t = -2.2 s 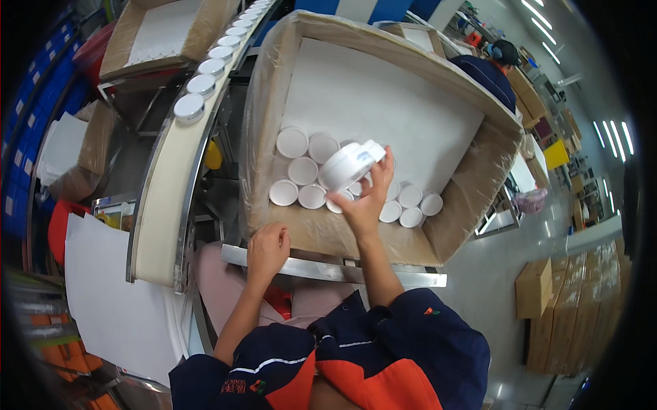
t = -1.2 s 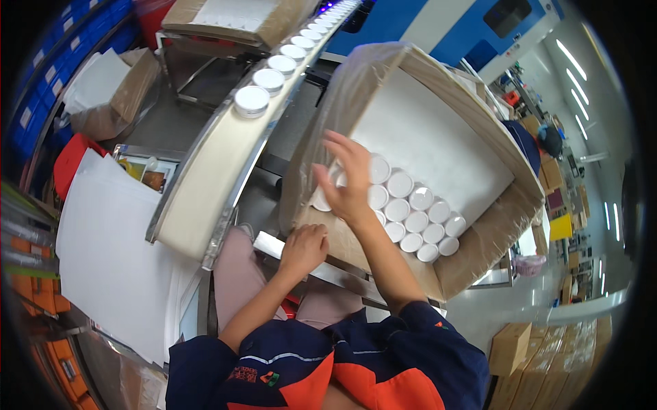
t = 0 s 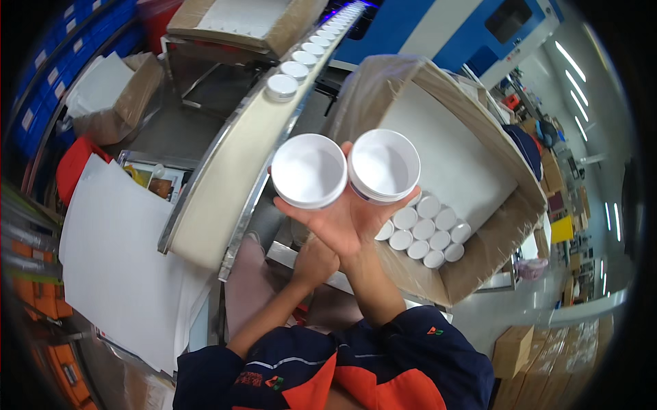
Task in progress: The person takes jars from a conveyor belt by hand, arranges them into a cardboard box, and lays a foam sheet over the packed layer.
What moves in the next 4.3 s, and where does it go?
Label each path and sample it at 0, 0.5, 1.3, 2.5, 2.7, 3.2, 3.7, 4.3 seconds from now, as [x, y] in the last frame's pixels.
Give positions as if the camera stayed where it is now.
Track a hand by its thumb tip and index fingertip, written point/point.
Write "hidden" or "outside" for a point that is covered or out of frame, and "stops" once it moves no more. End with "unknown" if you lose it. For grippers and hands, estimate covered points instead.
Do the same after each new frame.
white plastic jar: [384, 166] [415, 192] [469, 204] [468, 212] stops
white plastic jar: [309, 171] [361, 185] [487, 216] [481, 225] stops
white plastic jar: [282, 87] [282, 87] [282, 87] [243, 139] [240, 147] [342, 160] [439, 178] [435, 182]
white plastic jar: [295, 71] [295, 71] [295, 71] [262, 115] [261, 122] [388, 134] [456, 198] [453, 196]
white plastic jar: [304, 58] [304, 58] [304, 58] [304, 58] [304, 58] [304, 58] [304, 58] [274, 99]
white plastic jar: hidden hidden [300, 68] [300, 68] [300, 68] [300, 68] [300, 68] [292, 82]
right hand: [421, 191]/[336, 140] [444, 213]/[395, 170] [457, 206]/[483, 205] [240, 170]/[247, 117] [242, 173]/[244, 129] [326, 186]/[364, 138] [425, 177]/[455, 177] [249, 139]/[272, 95]

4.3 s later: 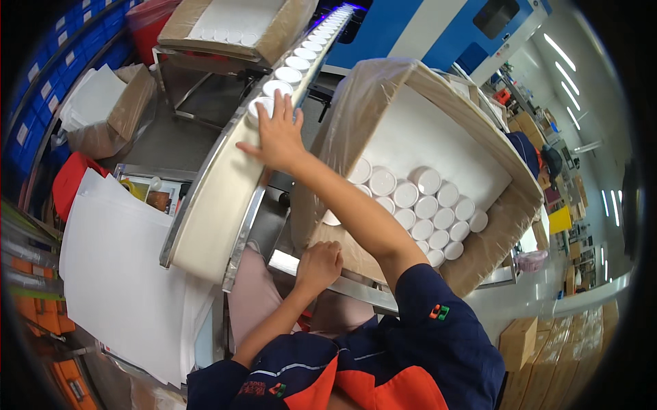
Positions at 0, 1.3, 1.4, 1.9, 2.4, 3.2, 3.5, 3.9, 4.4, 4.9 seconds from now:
white plastic jar: [261, 110] [395, 138] [387, 143] [385, 148] [381, 154] stops
white plastic jar: [277, 91] [424, 151] [414, 152] [404, 166] stops
white plastic jar: [288, 75] [288, 75] [288, 75] [288, 75] [256, 108] [319, 225] [419, 261] [449, 256] [456, 260] [455, 262]
white plastic jar: [298, 64] [298, 64] [298, 64] [298, 64] [273, 90] [355, 162] [455, 219] [474, 229] [481, 235] [479, 236]
left hand: [337, 254]/[334, 252] [336, 254]/[332, 253] [336, 254]/[332, 253] [334, 256]/[332, 253] [340, 258]/[338, 257] [322, 258]/[288, 224] [384, 277]/[404, 238] [413, 274]/[439, 239] [421, 276]/[445, 242] [422, 277]/[448, 243]
right hand: [238, 152]/[258, 106] [378, 151]/[415, 138] [373, 153]/[404, 140] [322, 126]/[344, 103] [242, 133]/[264, 95] [302, 254]/[327, 180] [385, 258]/[425, 226] [414, 255]/[447, 235] [422, 262]/[455, 240] [420, 262]/[453, 241]

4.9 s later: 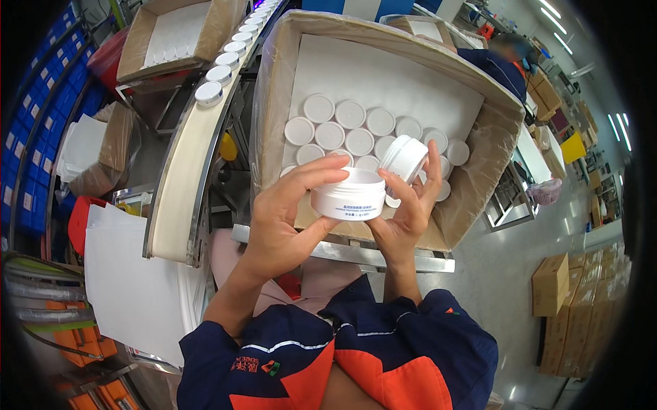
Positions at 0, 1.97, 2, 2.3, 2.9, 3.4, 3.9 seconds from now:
left hand: [337, 220]/[344, 175] [333, 221]/[351, 178] [334, 220]/[351, 178] [336, 220]/[347, 179] [335, 218]/[334, 174] [327, 219]/[327, 177] [327, 222]/[321, 178]
right hand: [352, 206]/[375, 173] [351, 204]/[373, 175] [352, 204]/[373, 175] [359, 207]/[376, 178] [364, 210]/[379, 176] [365, 214]/[371, 183] [360, 218]/[369, 183]

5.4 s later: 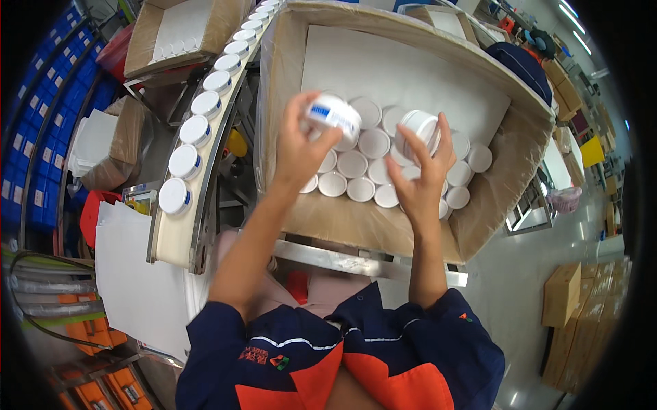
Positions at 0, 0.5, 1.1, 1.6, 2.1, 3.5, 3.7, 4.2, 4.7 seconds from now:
white plastic jar: [333, 120] [319, 67] [318, 75] stops
white plastic jar: [419, 134] [353, 74] [354, 81] stops
white plastic jar: [174, 196] [174, 196] [174, 196] [124, 253] [128, 135] hidden hidden hidden hidden
white plastic jar: [185, 162] [185, 162] [185, 162] [133, 227] [152, 122] hidden hidden hidden hidden
white plastic jar: [195, 131] [195, 131] [195, 131] [158, 185] [373, 115] [450, 113] stops
white plastic jar: [205, 105] [205, 105] [205, 105] [168, 154] [409, 103] [474, 125] stops
white plastic jar: [217, 83] [217, 83] [217, 83] [217, 83] [217, 83] [191, 139] [181, 166] [196, 186] [405, 101]
white plastic jar: [228, 65] [228, 65] [228, 65] [228, 65] [228, 65] [205, 109] [196, 134] [223, 119] [445, 102]
left hand: [335, 130]/[319, 92] [331, 85]/[336, 52] [194, 206]/[153, 184] [193, 227]/[163, 216] [205, 184]/[160, 151] [307, 218]/[305, 211] [304, 220]/[302, 214] [309, 224]/[308, 219] [300, 225]/[299, 221]
right hand: [387, 161]/[396, 131] [346, 88]/[356, 56] [192, 146]/[179, 127] [201, 195]/[185, 158] [362, 146]/[394, 103] [201, 165]/[189, 116] [194, 185]/[188, 141] [214, 203]/[204, 147] [387, 122]/[432, 93]

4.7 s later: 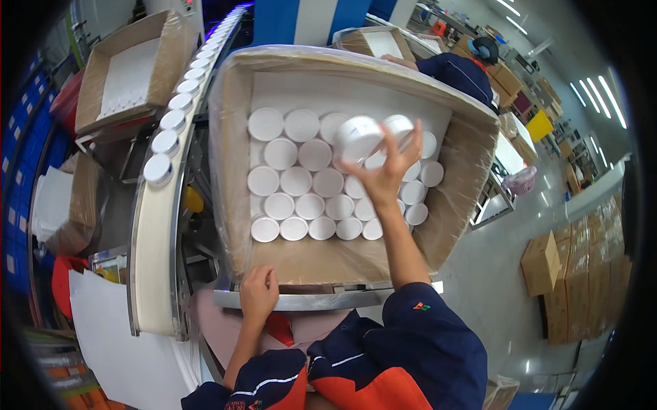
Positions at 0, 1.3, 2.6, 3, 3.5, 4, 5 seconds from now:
white plastic jar: [358, 140] [431, 118] [419, 120] stops
white plastic jar: [396, 133] [457, 128] [442, 129] stops
white plastic jar: [158, 169] [158, 169] [151, 243] [209, 205] [372, 99] [358, 103] [358, 103]
white plastic jar: [165, 143] [165, 143] [154, 209] [234, 148] [401, 109] [390, 112] [390, 112]
white plastic jar: [172, 121] [172, 121] [172, 121] [172, 121] [172, 121] [172, 121] [123, 251]
white plastic jar: [181, 104] [181, 104] [181, 104] [181, 104] [181, 104] [181, 104] [126, 204]
left hand: [273, 274]/[271, 270] [270, 273]/[269, 271] [284, 271]/[282, 269] [282, 274]/[280, 270] [279, 273]/[277, 270] [267, 296]/[263, 291] [189, 379]/[184, 373]
right hand: [342, 163]/[383, 128] [411, 128]/[445, 113] [169, 260]/[148, 222] [215, 229]/[214, 165] [356, 110]/[389, 91] [161, 248]/[140, 229] [158, 258]/[137, 205]

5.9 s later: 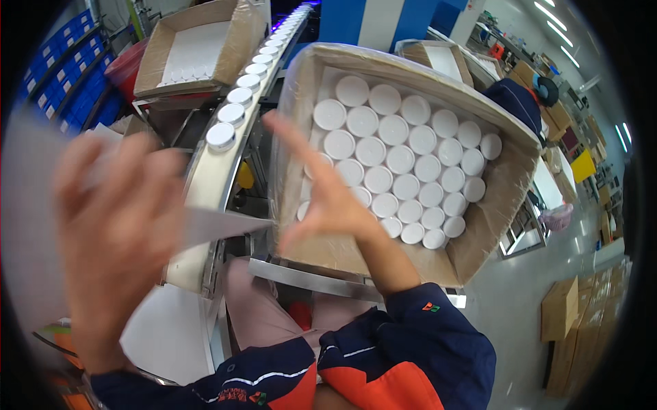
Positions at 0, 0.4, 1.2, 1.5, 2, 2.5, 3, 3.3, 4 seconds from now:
white foam sheet: [72, 220] [391, 158] [390, 156] [396, 148] stops
white plastic jar: [221, 136] [221, 136] [221, 136] [221, 136] [206, 171] [194, 204] [193, 212] [172, 249] [294, 234]
white plastic jar: [231, 115] [231, 115] [231, 115] [231, 115] [220, 142] [214, 178] [216, 185] [195, 220] [327, 228]
white plastic jar: [240, 97] [240, 97] [240, 97] [240, 97] [232, 119] [229, 133] [226, 147] [215, 166] [444, 215]
white plastic jar: [248, 82] [248, 82] [248, 82] [248, 82] [242, 98] [240, 104] [240, 122] [229, 137] [379, 208]
left hand: [150, 208]/[155, 191] [355, 244]/[397, 194] [349, 223]/[353, 202] [292, 227]/[286, 207] [241, 168]/[218, 138] [231, 196]/[201, 176] [221, 203]/[189, 185] [205, 245]/[163, 215] [323, 250]/[311, 217]
right hand: [273, 206]/[292, 128] [460, 221]/[467, 218] [363, 251]/[371, 234] [317, 221]/[318, 218] [240, 131]/[231, 106] [228, 155]/[223, 108] [223, 169]/[220, 136] [223, 189]/[216, 154] [456, 226]/[407, 183]

